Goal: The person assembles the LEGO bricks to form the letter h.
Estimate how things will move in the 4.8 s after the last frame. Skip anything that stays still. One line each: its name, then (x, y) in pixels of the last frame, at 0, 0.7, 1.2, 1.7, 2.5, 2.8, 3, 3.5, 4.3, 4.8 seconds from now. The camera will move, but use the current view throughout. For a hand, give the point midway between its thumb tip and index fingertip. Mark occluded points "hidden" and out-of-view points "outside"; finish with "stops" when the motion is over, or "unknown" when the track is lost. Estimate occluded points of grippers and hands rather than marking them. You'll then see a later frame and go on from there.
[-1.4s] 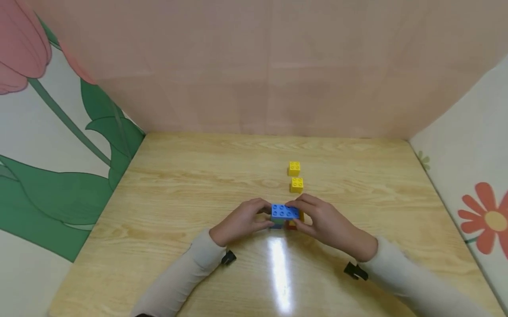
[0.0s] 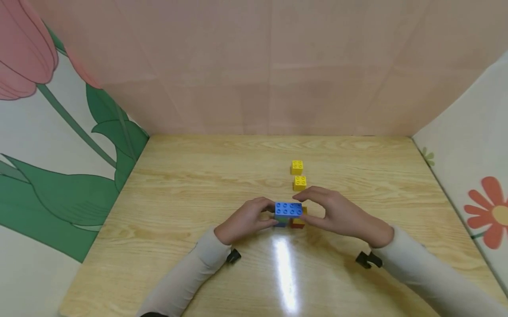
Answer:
right hand: (307, 210) (312, 194) (315, 183) (315, 182) (314, 183) (314, 183) (315, 184) (320, 184) (322, 185) (317, 191)

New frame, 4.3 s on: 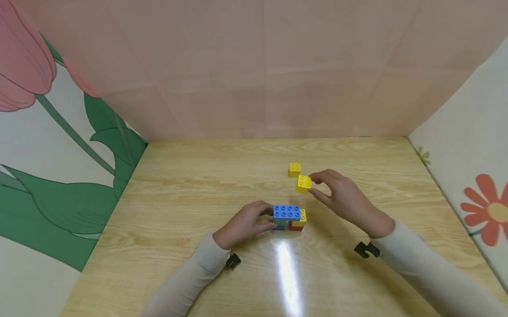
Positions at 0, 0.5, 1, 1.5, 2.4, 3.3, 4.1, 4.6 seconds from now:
yellow square brick: (303, 183) (298, 189) (291, 197) (286, 203) (282, 207) stops
right hand: (320, 186) (315, 192) (308, 200) (302, 205) (297, 208) stops

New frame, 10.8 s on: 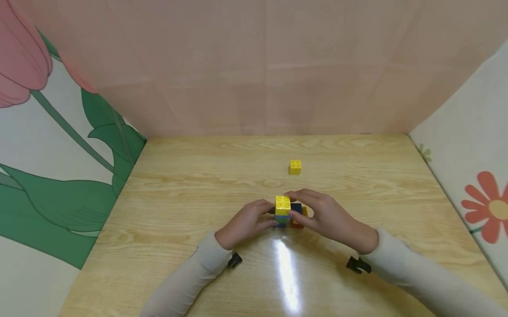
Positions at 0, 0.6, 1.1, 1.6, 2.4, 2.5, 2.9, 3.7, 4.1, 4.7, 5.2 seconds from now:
right hand: (297, 206) (298, 206) (301, 202) (308, 185) (312, 172) (312, 172) (311, 168) (308, 166) (307, 166) (308, 168) (310, 170)

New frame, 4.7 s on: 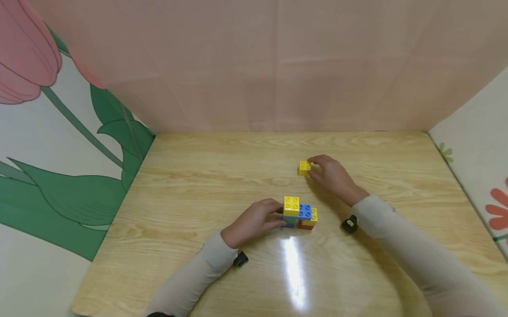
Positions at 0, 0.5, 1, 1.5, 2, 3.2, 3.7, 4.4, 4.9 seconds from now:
yellow square brick: (304, 168) (306, 171) (305, 172) (306, 178) (299, 194) (293, 199) stops
right hand: (318, 167) (320, 170) (319, 173) (321, 182) (315, 196) (307, 201) stops

